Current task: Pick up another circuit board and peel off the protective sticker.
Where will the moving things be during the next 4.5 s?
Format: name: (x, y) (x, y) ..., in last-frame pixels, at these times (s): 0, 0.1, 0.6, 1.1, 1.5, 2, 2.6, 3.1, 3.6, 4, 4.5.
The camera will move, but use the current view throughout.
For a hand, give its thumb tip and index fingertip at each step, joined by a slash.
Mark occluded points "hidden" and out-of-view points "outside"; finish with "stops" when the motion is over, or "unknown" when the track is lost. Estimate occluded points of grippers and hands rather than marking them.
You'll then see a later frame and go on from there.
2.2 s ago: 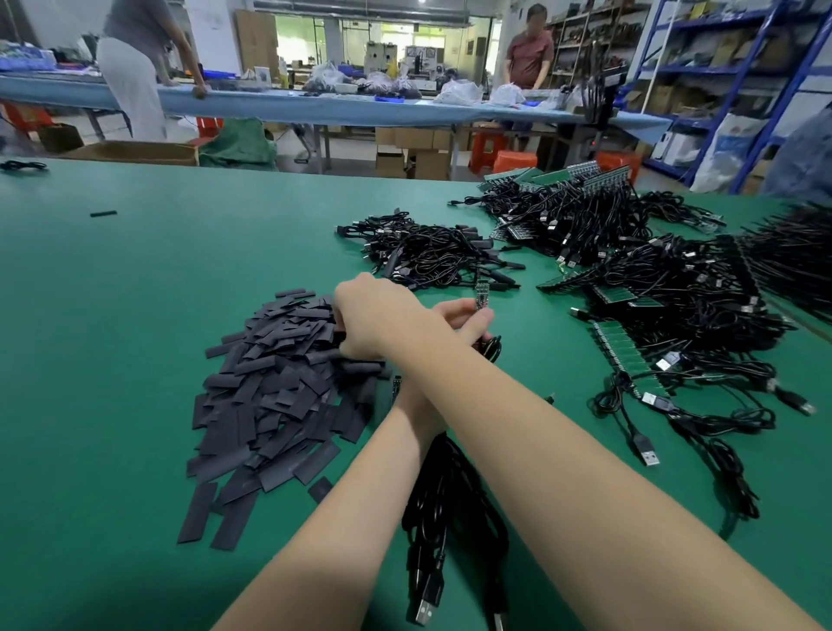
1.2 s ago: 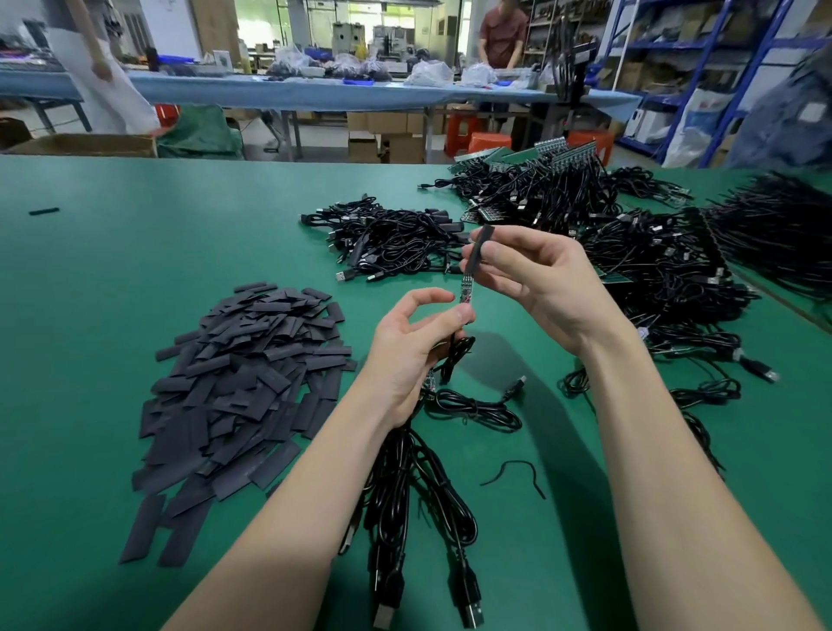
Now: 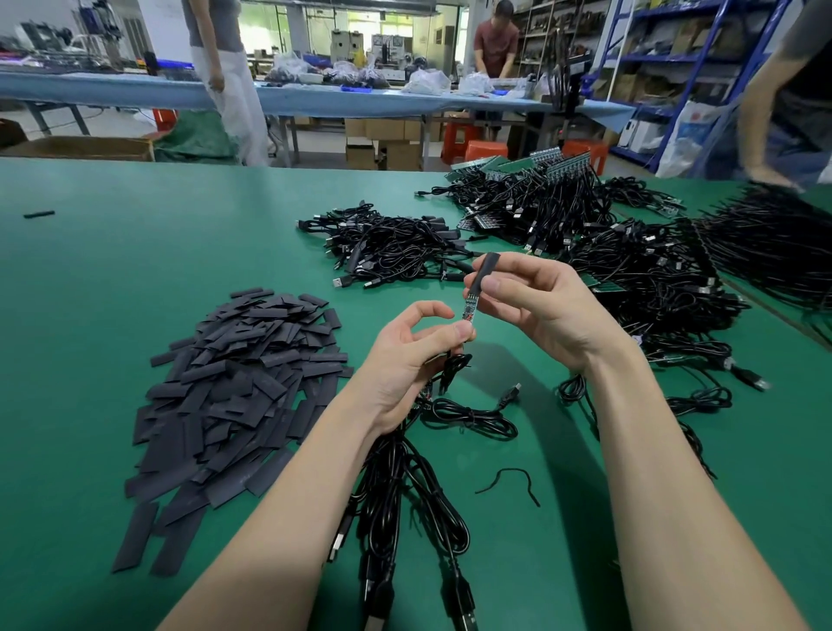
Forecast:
coiled black USB cable with small circuit board: (451, 367) (451, 367) (451, 381) (426, 378) (415, 379) (425, 359) (422, 361) (417, 361) (416, 362) (416, 362) (412, 353)
flat dark grey heat-shrink sleeve: (484, 273) (487, 275) (497, 294) (486, 299) (472, 307) (472, 299) (472, 300) (468, 303) (464, 308) (459, 300) (438, 293)
left hand: (471, 332)/(454, 312) (474, 334)/(455, 314) (481, 354)/(463, 326) (454, 349)/(441, 323) (448, 349)/(435, 323) (452, 327)/(437, 316) (450, 328)/(447, 325) (447, 325)/(446, 317) (449, 328)/(439, 321) (444, 331)/(437, 326) (434, 318)/(427, 316)
right hand: (487, 283)/(474, 265) (490, 287)/(477, 269) (505, 308)/(487, 291) (487, 313)/(475, 293) (473, 321)/(463, 301) (471, 311)/(468, 294) (470, 309)/(463, 290) (464, 311)/(461, 295) (461, 317)/(454, 305) (448, 311)/(450, 283) (438, 290)/(439, 266)

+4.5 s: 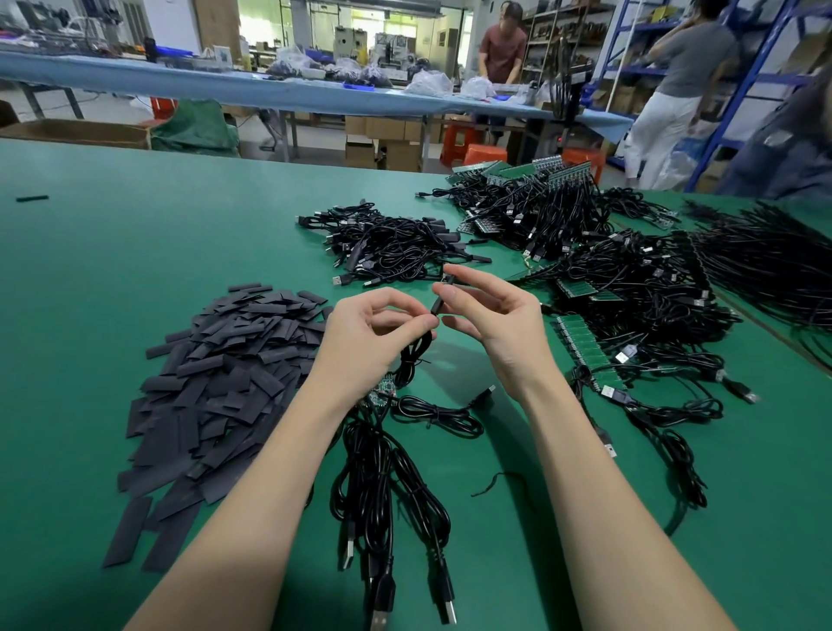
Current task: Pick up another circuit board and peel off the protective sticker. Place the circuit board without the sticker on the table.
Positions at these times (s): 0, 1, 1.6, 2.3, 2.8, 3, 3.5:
coiled black USB cable with small circuit board: (412, 354) (414, 344) (473, 258) hidden hidden hidden hidden
coiled black USB cable with small circuit board: (437, 415) (437, 415) (437, 415) (437, 415) (445, 415) (442, 413) (419, 410)
coiled black USB cable with small circuit board: (422, 503) (422, 503) (422, 503) (422, 503) (422, 503) (422, 503) (400, 522)
flat dark grey heat-shrink sleeve: (441, 295) (436, 286) (523, 211) hidden hidden hidden hidden
left hand: (436, 320)/(429, 318) (434, 308)/(424, 308) (383, 298)/(389, 303) (394, 311)/(377, 350) (394, 292)/(377, 351) (399, 279)/(376, 351) (394, 254)/(394, 348)
right hand: (441, 292)/(443, 269) (448, 290)/(450, 262) (480, 257)/(493, 255) (425, 302)/(420, 310) (388, 378)/(399, 372) (394, 373)/(399, 365) (409, 354)/(409, 344)

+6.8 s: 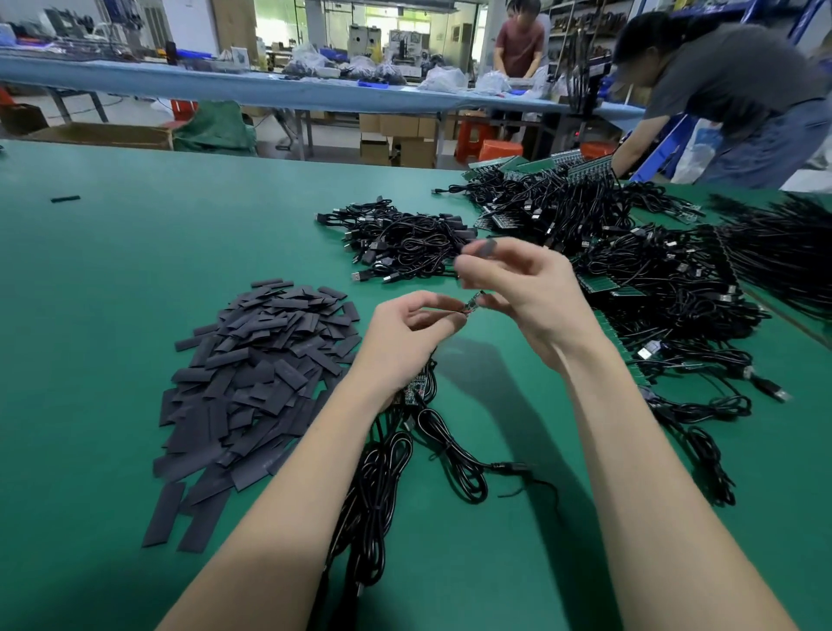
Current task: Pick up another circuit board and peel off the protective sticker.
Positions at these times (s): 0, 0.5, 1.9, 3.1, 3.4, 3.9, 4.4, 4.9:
coiled black USB cable with small circuit board: (425, 377) (429, 362) (423, 372) (428, 372) (426, 365) (428, 364) (454, 337) (414, 251)
flat dark grey heat-shrink sleeve: (484, 251) (515, 282) (491, 302) (481, 307) (470, 300) (470, 299) (466, 276) (474, 283)
left hand: (466, 321)/(466, 310) (464, 319)/(466, 307) (459, 331)/(461, 322) (461, 330)/(453, 322) (459, 325)/(451, 318) (461, 320)/(453, 315) (445, 290)/(443, 280) (391, 288)/(397, 320)
right hand: (458, 269)/(465, 259) (499, 286)/(503, 277) (479, 316)/(479, 302) (469, 314)/(469, 301) (467, 301)/(475, 274) (467, 300)/(474, 273) (453, 316)/(458, 294) (428, 239)/(440, 241)

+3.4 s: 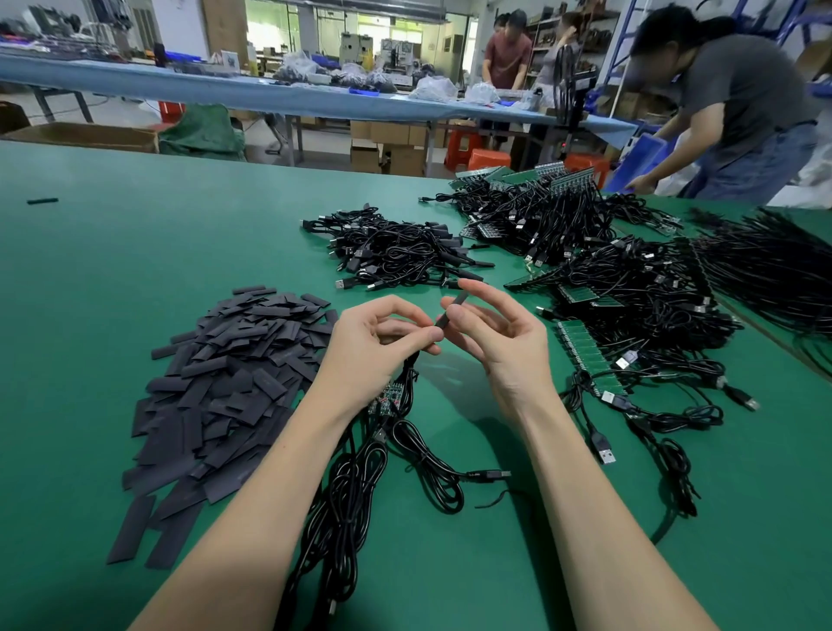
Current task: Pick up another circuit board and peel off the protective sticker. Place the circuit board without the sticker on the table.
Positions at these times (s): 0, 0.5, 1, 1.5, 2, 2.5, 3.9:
coiled black USB cable with small circuit board: (406, 375) (408, 374) (433, 348) (396, 260) (404, 302) stops
coiled black USB cable with small circuit board: (430, 471) (430, 471) (430, 471) (430, 471) (430, 471) (435, 473) (454, 419)
circuit board strip with attached USB cables: (350, 488) (350, 488) (350, 488) (350, 488) (350, 488) (350, 488) (384, 431)
flat dark grey heat-shrink sleeve: (451, 310) (451, 309) (447, 286) (456, 292) (464, 298) stops
left hand: (439, 334)/(431, 328) (442, 330)/(433, 325) (426, 300)/(424, 290) (373, 297)/(378, 329) (376, 294)/(384, 332) (395, 303)/(395, 338) (430, 350)/(432, 338)
right hand: (447, 311)/(456, 284) (448, 310)/(455, 284) (434, 326)/(439, 303) (412, 248)/(424, 250) (419, 349)/(417, 359) (397, 387)/(402, 388) (429, 343)/(427, 336)

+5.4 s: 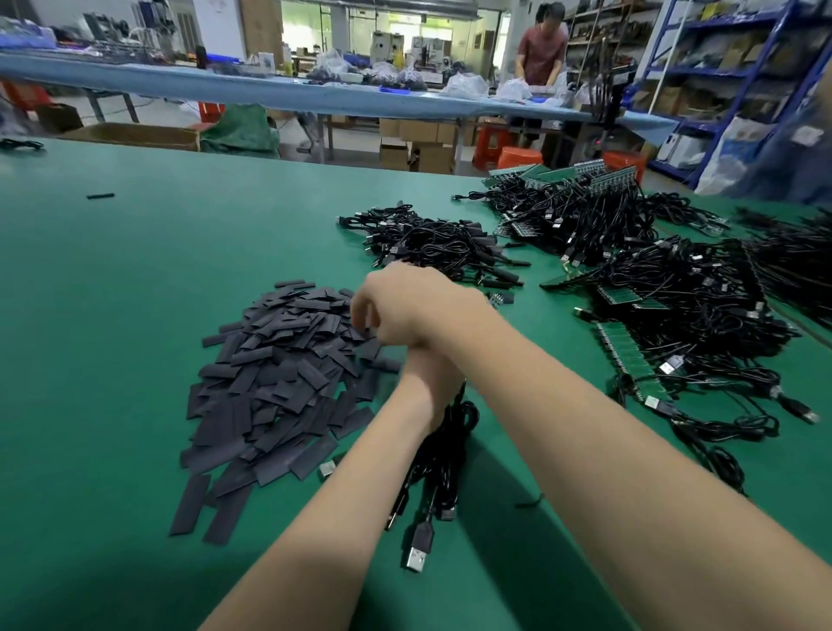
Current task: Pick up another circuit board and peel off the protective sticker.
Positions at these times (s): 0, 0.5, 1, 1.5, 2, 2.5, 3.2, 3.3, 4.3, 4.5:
coiled black USB cable with small circuit board: hidden hidden (465, 364) (470, 370) (471, 372) (472, 372) (472, 373) (472, 373) (473, 383) (475, 382)
flat dark grey heat-shrink sleeve: hidden hidden (389, 265) (511, 286) (502, 285) (514, 283) (519, 286) (516, 287) (525, 310) (509, 308)
right hand: (384, 319)/(355, 330) (375, 348)/(358, 348) (382, 266)/(393, 261) (510, 288)/(507, 276) (502, 287)/(510, 275) (507, 289)/(510, 276) (513, 289)/(516, 279) (511, 290)/(514, 279) (524, 315)/(519, 302) (508, 316)/(504, 302)

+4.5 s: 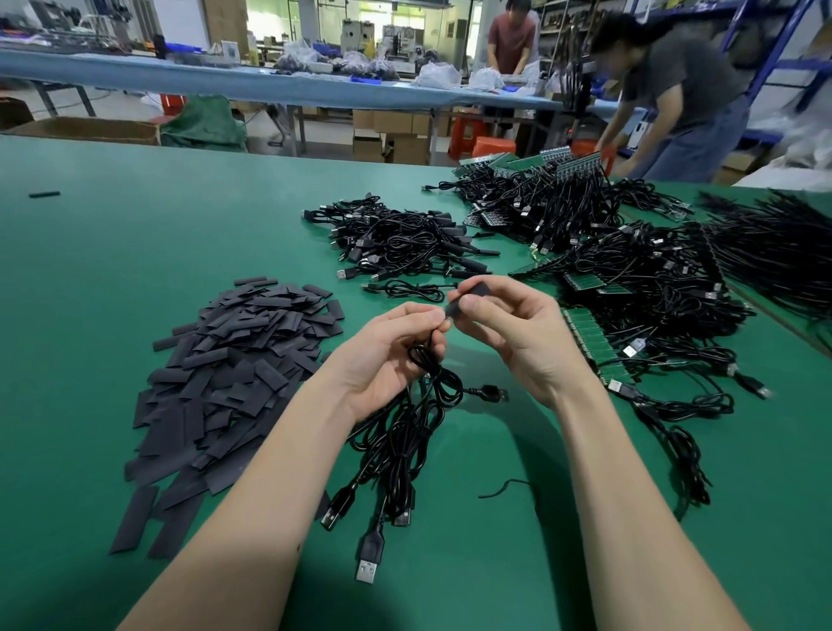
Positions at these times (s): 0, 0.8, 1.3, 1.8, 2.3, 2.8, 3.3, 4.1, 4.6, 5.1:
coiled black USB cable with small circuit board: (408, 290) (408, 290) (408, 290) (408, 290) (408, 290) (408, 290) (408, 290) (408, 290) (399, 283) (408, 272)
coiled black USB cable with small circuit board: (437, 375) (444, 375) (444, 373) (446, 376) (451, 379) (458, 375) (454, 374) (427, 243) hidden hidden
flat dark grey heat-shrink sleeve: (467, 298) (485, 303) (490, 302) (488, 300) (478, 306) (462, 297) (461, 298) hidden hidden hidden
left hand: (444, 320)/(439, 317) (443, 325)/(456, 319) (454, 326)/(457, 320) (454, 329)/(462, 323) (458, 330)/(456, 319) (452, 325)/(445, 319) (450, 323)/(443, 316) (434, 325)/(436, 334) (394, 300)/(414, 320) (431, 359)/(422, 341)
right hand: (465, 306)/(462, 291) (478, 307)/(476, 303) (486, 301)/(481, 299) (484, 297)/(478, 293) (472, 311)/(464, 304) (462, 296)/(465, 274) (463, 293)/(465, 277) (431, 232)/(423, 240) (415, 280)/(415, 292) (446, 302)/(438, 310)

